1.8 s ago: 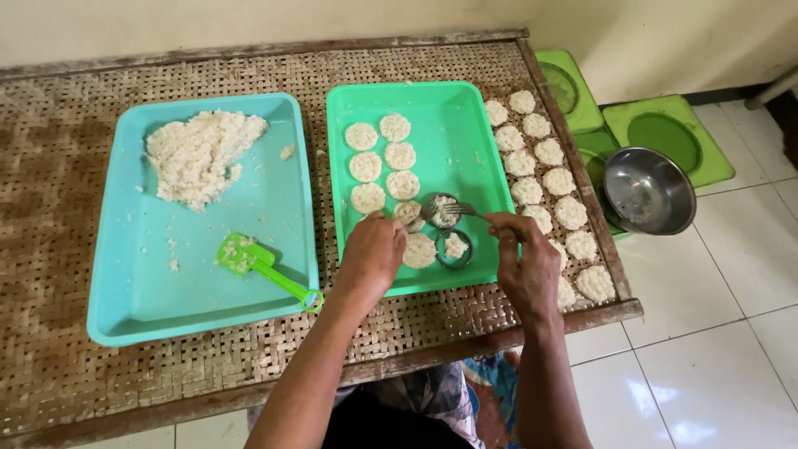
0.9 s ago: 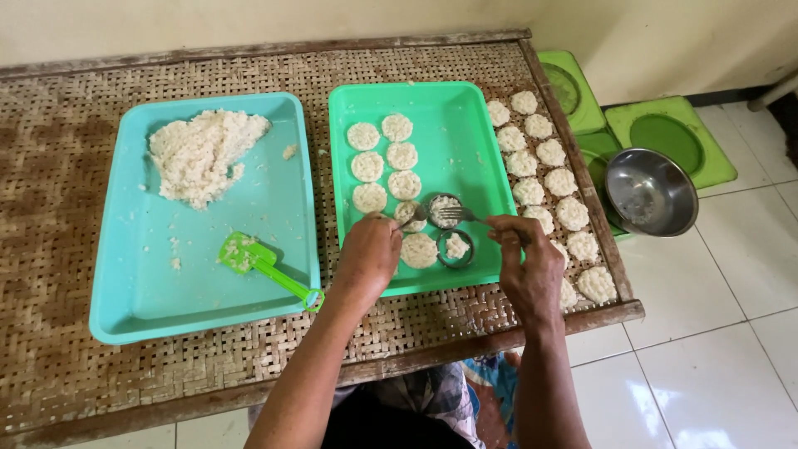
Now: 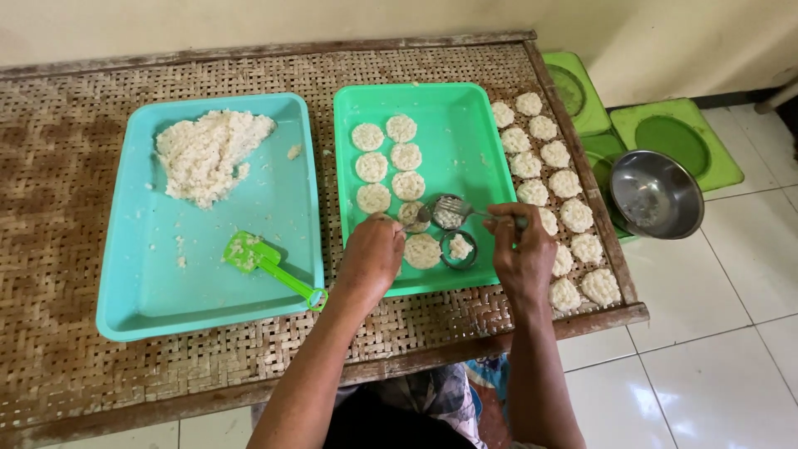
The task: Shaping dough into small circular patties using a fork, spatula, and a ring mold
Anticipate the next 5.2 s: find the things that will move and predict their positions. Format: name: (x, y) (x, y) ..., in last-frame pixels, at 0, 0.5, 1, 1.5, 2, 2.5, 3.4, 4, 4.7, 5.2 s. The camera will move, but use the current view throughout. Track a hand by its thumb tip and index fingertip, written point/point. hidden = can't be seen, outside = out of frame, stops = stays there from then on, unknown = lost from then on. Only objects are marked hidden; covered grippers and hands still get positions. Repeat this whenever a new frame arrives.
metal fork: (481, 215) (487, 218) (495, 220) (496, 214) (492, 223) (493, 219) (508, 244) (504, 243) (503, 243) (497, 245)
metal fork: (409, 224) (416, 227) (427, 232) (433, 237) (431, 233) (422, 233) (427, 258) (429, 256) (432, 257) (421, 251)
left hand: (402, 239)/(403, 245) (405, 241)/(406, 245) (419, 247)/(417, 250) (424, 248)/(421, 251) (422, 246)/(418, 250) (410, 247)/(409, 253) (414, 271)/(413, 277) (417, 267)/(415, 275) (423, 266)/(421, 270) (410, 261)/(410, 265)
right hand: (509, 220)/(498, 212) (517, 226)/(506, 218) (524, 225)/(509, 219) (515, 223)/(503, 217) (516, 228)/(504, 224) (527, 227)/(513, 223) (553, 244)/(540, 241) (538, 246)/(520, 245) (535, 255)/(521, 253) (526, 253)/(510, 253)

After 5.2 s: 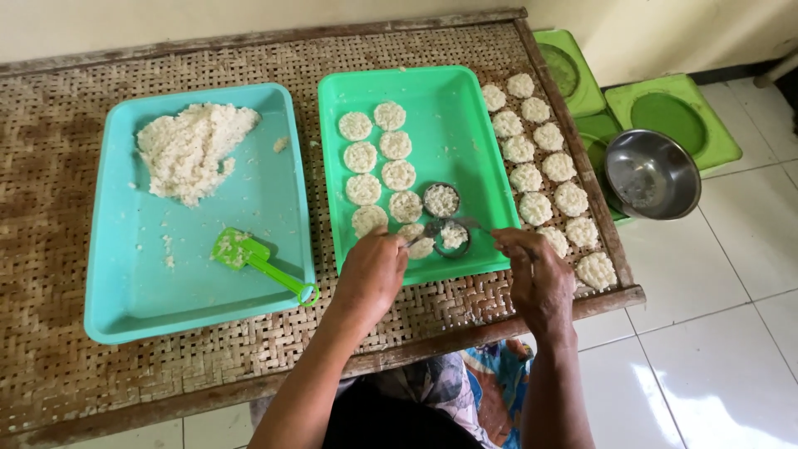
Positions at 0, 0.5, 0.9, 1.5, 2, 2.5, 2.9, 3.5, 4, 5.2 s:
metal fork: (491, 232) (485, 235) (495, 230) (493, 245) (487, 239) (486, 237) (489, 238) (483, 242) (506, 239) (500, 237)
left hand: (403, 251)/(404, 255) (401, 255)/(402, 259) (406, 258)/(405, 260) (400, 256)/(399, 259) (406, 262)/(403, 263) (406, 259)/(403, 265) (404, 257)/(400, 261) (403, 258)/(400, 259) (414, 263)/(410, 265) (409, 266)/(406, 270)
right hand: (521, 239)/(504, 240) (523, 238)/(508, 237) (532, 239)/(517, 238) (523, 239)/(517, 235) (508, 232)/(509, 231) (507, 234)/(507, 233) (515, 232)/(515, 231) (506, 237)/(502, 237) (538, 236)/(531, 234) (529, 237)/(512, 234)

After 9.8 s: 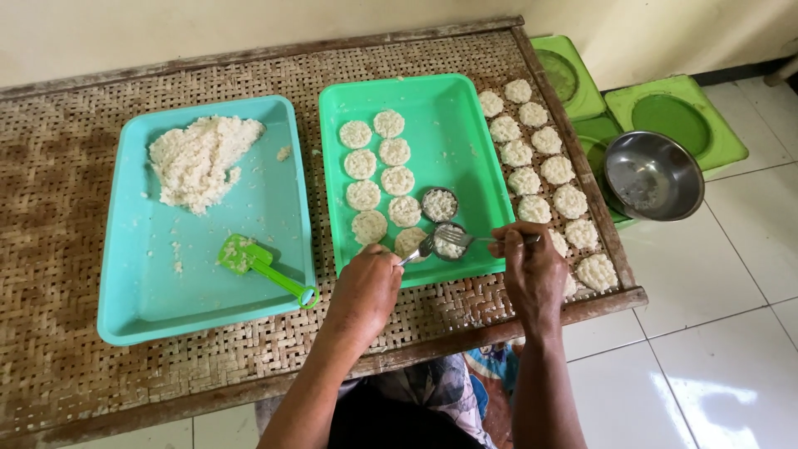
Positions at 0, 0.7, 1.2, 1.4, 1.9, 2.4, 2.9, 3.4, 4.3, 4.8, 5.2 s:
metal fork: (485, 239) (490, 241) (495, 238) (490, 233) (487, 235) (479, 236) (477, 236) (483, 234) (494, 253) (492, 231) (493, 235)
left hand: (396, 272)/(397, 271) (406, 273)/(406, 279) (398, 269)/(399, 272) (397, 265)/(398, 269) (393, 267)/(393, 270) (388, 266)/(391, 268) (387, 265)/(389, 267) (390, 269)/(392, 270) (412, 264)/(410, 272) (407, 263)/(403, 268) (405, 268)/(403, 272)
right hand: (517, 233)/(507, 232) (531, 233)/(514, 235) (536, 230)/(518, 232) (533, 227)/(516, 227) (526, 229)/(510, 230) (513, 230)/(505, 229) (506, 229)/(500, 227) (520, 225)/(512, 223) (526, 242)/(520, 244) (526, 232)/(512, 229) (527, 237)/(514, 234)

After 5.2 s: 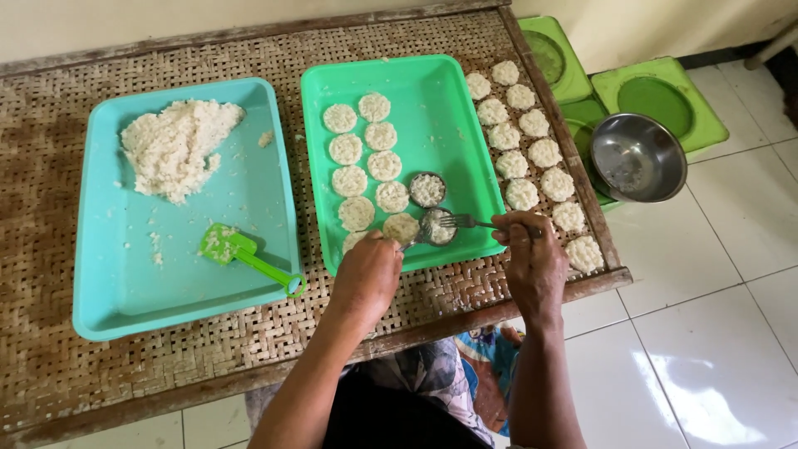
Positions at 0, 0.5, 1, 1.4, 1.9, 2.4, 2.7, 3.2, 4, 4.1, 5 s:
green plastic spatula: (246, 257) (246, 257) (246, 257) (246, 257) (246, 257) (247, 246) (260, 189) (227, 176) (236, 161) (262, 160) (448, 198)
metal fork: (486, 224) (490, 231) (448, 221) (314, 272) (209, 279) (120, 254) (118, 249) (122, 247) (144, 242) (148, 242) (188, 234)
metal fork: (409, 244) (409, 247) (397, 245) (327, 249) (201, 257) (117, 239) (118, 235) (124, 234) (142, 226) (148, 225) (196, 222)
left hand: (397, 258)/(396, 263) (398, 258)/(398, 261) (389, 268)/(392, 267) (310, 272)/(323, 266) (191, 280)/(211, 275) (121, 259)/(136, 255) (120, 254)/(135, 250) (130, 254)/(140, 251) (151, 249)/(157, 246) (156, 249)/(162, 246) (196, 242)/(203, 241)
right hand: (521, 225)/(507, 222) (524, 230)/(509, 227) (468, 262)/(451, 259) (308, 330)/(301, 319) (246, 322)/(228, 324) (259, 273)/(258, 255) (276, 210)/(264, 187) (239, 200)/(228, 185) (258, 202)/(249, 178) (285, 207)/(279, 182) (480, 232)/(470, 216)

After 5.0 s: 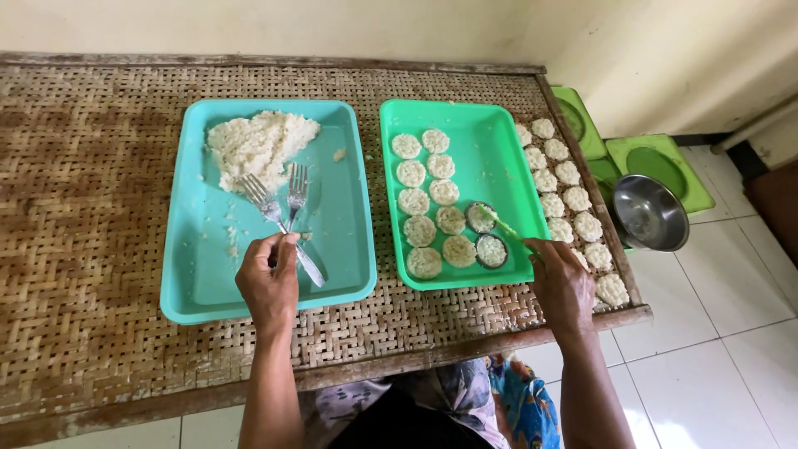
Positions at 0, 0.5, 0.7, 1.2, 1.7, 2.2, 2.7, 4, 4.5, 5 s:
green plastic spatula: (503, 226) (502, 231) (506, 230) (531, 213) (358, 146) (357, 129) (353, 148) (358, 195) (539, 265) (521, 259)
metal fork: (283, 229) (283, 230) (283, 231) (276, 233) (266, 232) (254, 233) (248, 230) (252, 231) stops
metal fork: (292, 220) (292, 220) (291, 221) (282, 218) (271, 219) (258, 219) (254, 217) (256, 219) stops
left hand: (291, 237)/(293, 238) (291, 238)/(292, 240) (290, 240)/(291, 239) (288, 239)/(284, 241) (274, 237)/(277, 238) (261, 238)/(267, 236) (256, 238)/(262, 234) (266, 237)/(268, 237) stops
right hand: (533, 257)/(525, 242) (534, 261)/(527, 247) (535, 259)/(529, 245) (551, 250)/(551, 233) (383, 173)/(382, 151) (377, 128)/(378, 126) (368, 147)/(370, 152) (396, 214)/(379, 197) (563, 297)/(559, 276) (561, 287)/(547, 274)

